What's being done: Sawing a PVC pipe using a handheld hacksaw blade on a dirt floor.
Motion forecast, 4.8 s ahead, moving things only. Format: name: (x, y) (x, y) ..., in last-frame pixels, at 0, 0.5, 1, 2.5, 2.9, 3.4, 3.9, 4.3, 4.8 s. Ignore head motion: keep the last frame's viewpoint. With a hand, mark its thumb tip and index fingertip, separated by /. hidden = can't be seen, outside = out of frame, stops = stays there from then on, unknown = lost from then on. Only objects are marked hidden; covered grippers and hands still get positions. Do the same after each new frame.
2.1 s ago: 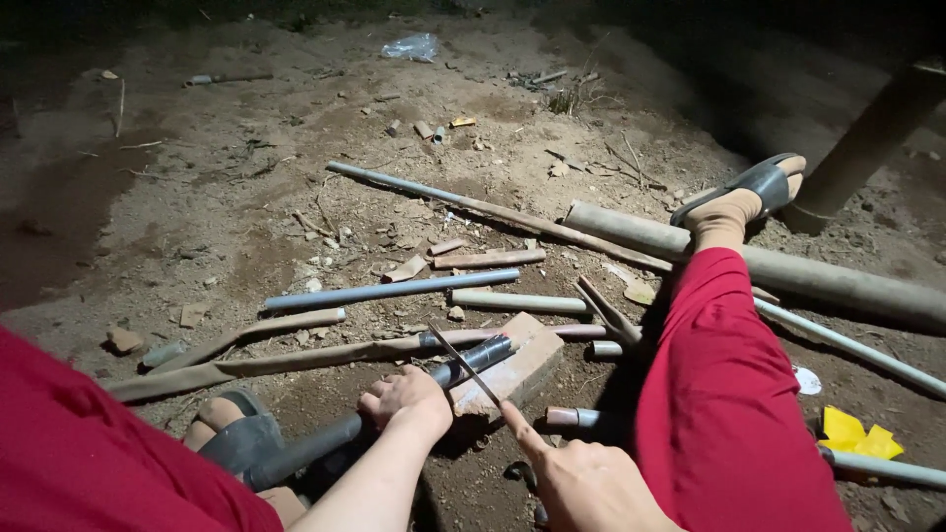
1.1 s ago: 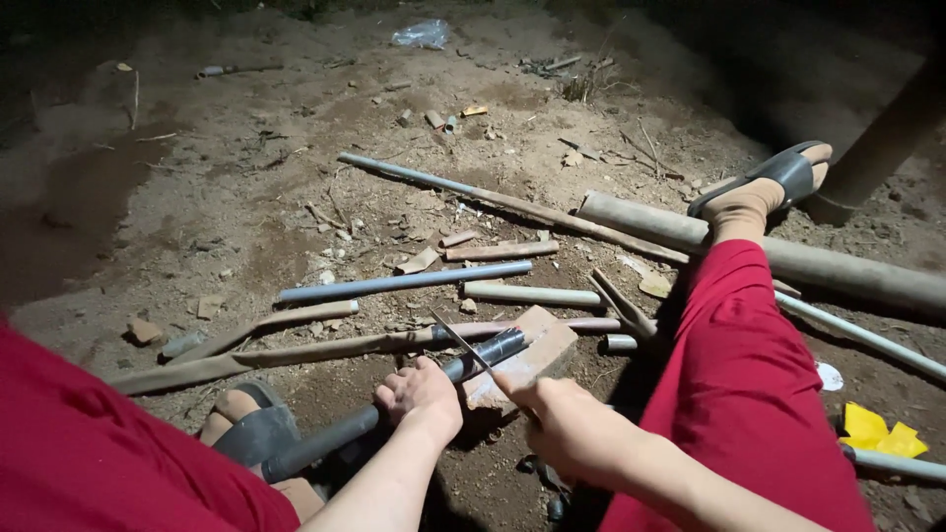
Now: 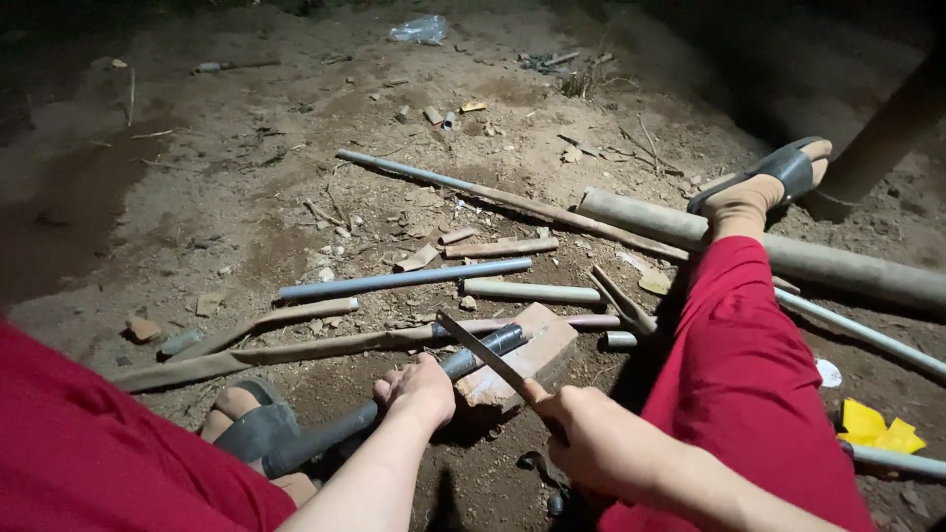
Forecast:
thin hacksaw blade: (485, 355) (454, 338) (453, 336) (450, 345) (450, 345) (465, 358) (467, 364) (445, 342) (440, 332)
right hand: (563, 445)/(530, 412) (532, 419)/(497, 389) (528, 414)/(486, 367) (523, 424)/(478, 373) (521, 417)/(502, 403) (545, 454)/(503, 395) (549, 478)/(511, 400) (519, 427)/(482, 368) (502, 407)/(473, 360)

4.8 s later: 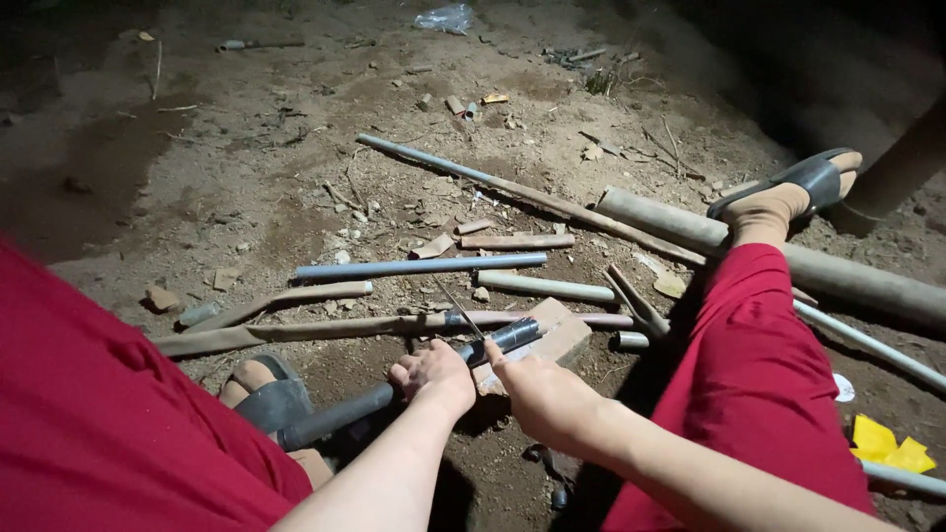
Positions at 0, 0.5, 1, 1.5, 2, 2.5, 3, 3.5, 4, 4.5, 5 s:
thin hacksaw blade: (466, 316) (471, 322) (488, 341) (495, 347) (488, 333) (477, 321) (475, 321) (481, 327) (495, 348) (500, 354) (502, 355)
right hand: (523, 393)/(496, 345) (533, 403)/(500, 356) (566, 447)/(529, 373) (575, 463)/(541, 382) (563, 446)/(521, 362) (539, 406)/(507, 352) (536, 401)/(504, 353) (548, 418)/(515, 368) (574, 453)/(534, 390) (580, 473)/(541, 391) (584, 474)/(543, 396)

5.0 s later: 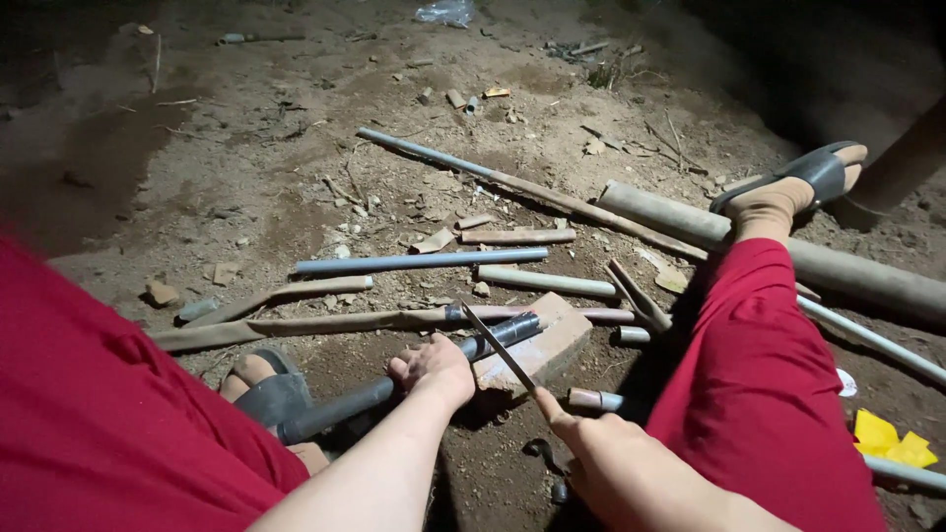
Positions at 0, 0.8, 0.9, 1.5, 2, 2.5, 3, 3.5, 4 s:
thin hacksaw blade: (500, 349) (483, 324) (475, 314) (473, 312) (487, 329) (499, 345) (488, 338) (482, 334) (472, 318)
right hand: (580, 467)/(541, 389) (549, 403)/(514, 351) (532, 383)/(502, 341) (533, 384)/(503, 342) (562, 419)/(519, 362) (584, 456)/(541, 382) (564, 437)/(524, 363) (526, 408)/(503, 342) (527, 390)/(501, 350)

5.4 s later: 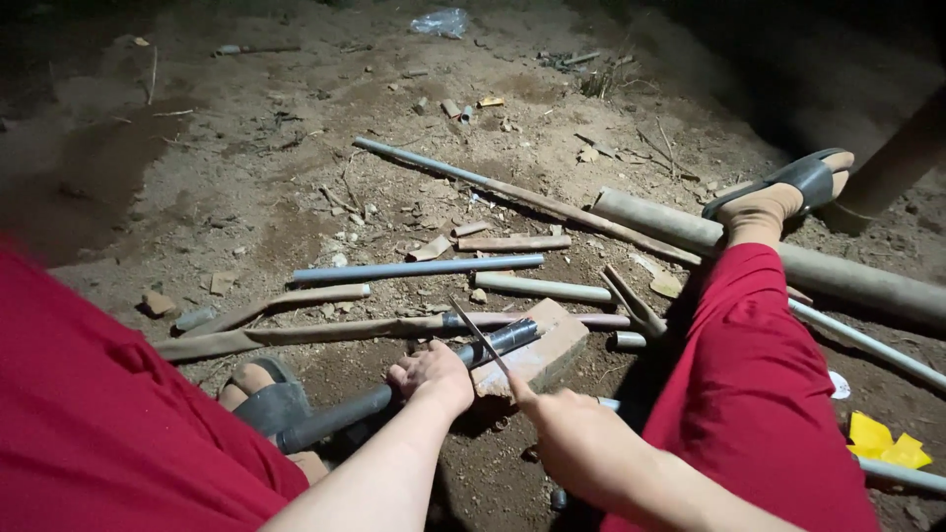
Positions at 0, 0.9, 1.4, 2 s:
thin hacksaw blade: (482, 340) (479, 332) (489, 349) (504, 351)
right hand: (551, 435)/(516, 366) (554, 423)/(515, 366) (560, 444)/(529, 387) (596, 452)/(538, 388)

